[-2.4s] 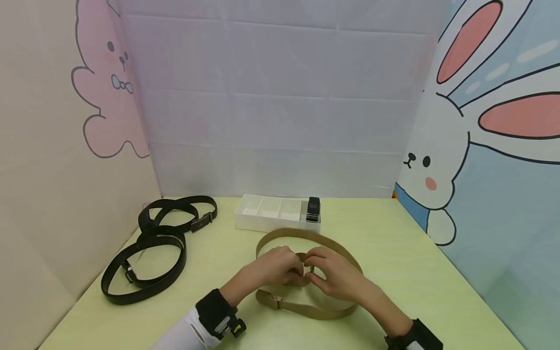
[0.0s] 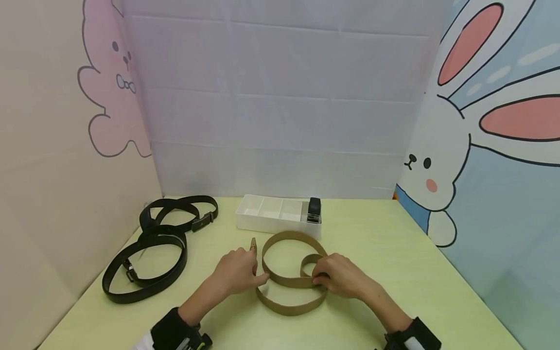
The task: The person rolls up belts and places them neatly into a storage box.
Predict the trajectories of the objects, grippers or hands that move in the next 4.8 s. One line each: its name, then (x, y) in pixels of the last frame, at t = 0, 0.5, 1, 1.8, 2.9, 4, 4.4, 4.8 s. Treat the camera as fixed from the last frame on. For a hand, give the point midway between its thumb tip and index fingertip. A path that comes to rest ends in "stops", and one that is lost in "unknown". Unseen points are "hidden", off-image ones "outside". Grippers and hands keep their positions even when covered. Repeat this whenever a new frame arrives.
tan canvas belt: (299, 282) (299, 283) (299, 288) (303, 290) (307, 269) (300, 289) (306, 269) (308, 268)
left hand: (258, 279) (255, 278) (248, 262) (286, 257) (318, 319) (261, 282) (297, 305) (298, 301)
right hand: (312, 283) (314, 285) (314, 292) stops

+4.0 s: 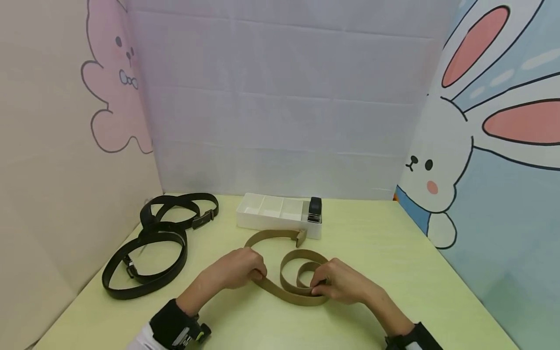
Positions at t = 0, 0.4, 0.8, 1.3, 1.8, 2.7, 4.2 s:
tan canvas belt: (300, 289) (306, 268) (308, 268) (300, 287) stops
left hand: (261, 280) (296, 304) (297, 300) (268, 289) (256, 281) (228, 248) (249, 267)

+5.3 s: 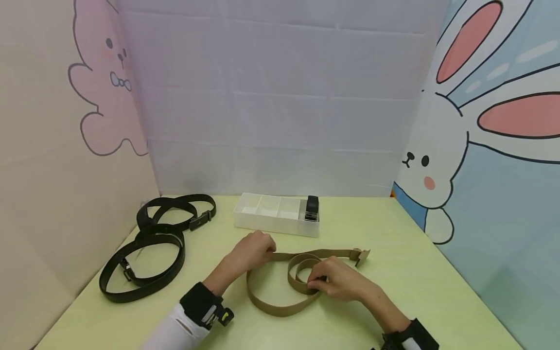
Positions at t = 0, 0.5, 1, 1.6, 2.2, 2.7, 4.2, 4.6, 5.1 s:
tan canvas belt: (298, 285) (298, 285) (298, 285) (298, 285) (299, 284) (299, 284) (306, 265) (302, 281) (309, 266)
left hand: (272, 256) (251, 271) (274, 255) (257, 281) (274, 260) (285, 259) (297, 297) (281, 292) (304, 297)

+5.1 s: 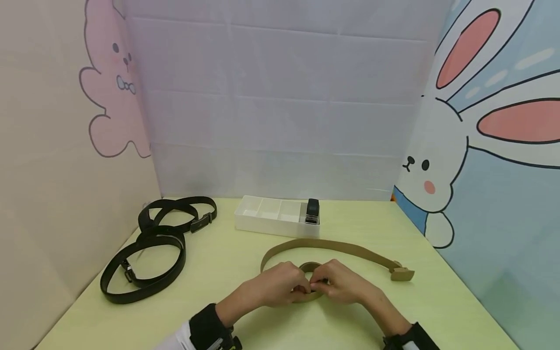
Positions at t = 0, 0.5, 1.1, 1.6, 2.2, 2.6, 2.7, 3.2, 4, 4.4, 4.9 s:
tan canvas belt: (309, 268) (306, 272) (306, 272) (306, 272) (300, 287) (299, 287) (299, 286) (300, 287) (296, 293) stops
left hand: (304, 299) (291, 297) (297, 295) (297, 295) (283, 279) (271, 270) (268, 269) (258, 267) (291, 258) (277, 273) (292, 269)
right hand: (308, 290) (306, 294) (308, 295) (307, 296) (307, 297) (307, 296) (308, 296) (308, 296) (302, 298) stops

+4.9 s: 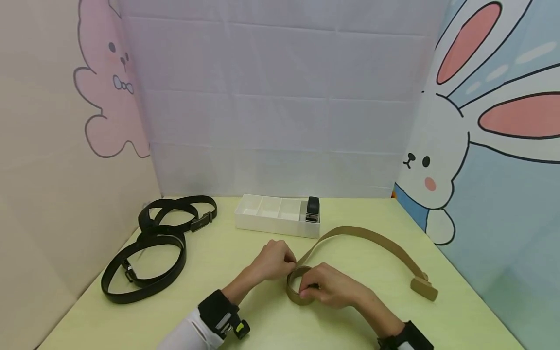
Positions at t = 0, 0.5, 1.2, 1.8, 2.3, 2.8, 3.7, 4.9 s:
tan canvas belt: (296, 292) (295, 292) (303, 295) (300, 297) (299, 298) (296, 292) (290, 277) (291, 276)
left hand: (292, 268) (301, 272) (298, 273) (297, 274) (295, 275) (290, 273) (281, 258) (285, 262)
right hand: (300, 298) (299, 297) (312, 270) (325, 263) (367, 244) (393, 256) (345, 290) (292, 301)

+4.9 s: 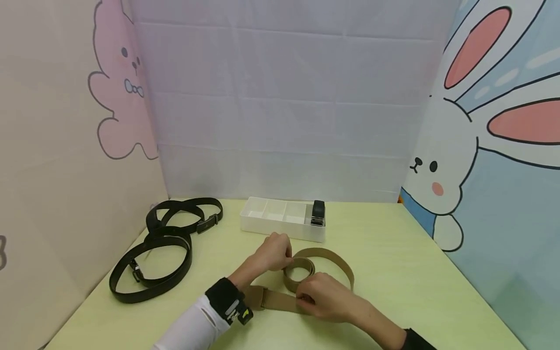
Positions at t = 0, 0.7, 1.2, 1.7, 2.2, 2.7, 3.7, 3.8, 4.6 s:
tan canvas belt: (296, 279) (296, 282) (296, 282) (309, 266) (308, 266) (308, 266) (300, 283) stops
left hand: (290, 265) (293, 267) (293, 267) (303, 305) (304, 308) (301, 300) (262, 287) (259, 281) (266, 271)
right hand: (297, 304) (301, 287) (301, 290) (306, 285) (307, 285) (307, 285) (308, 287) stops

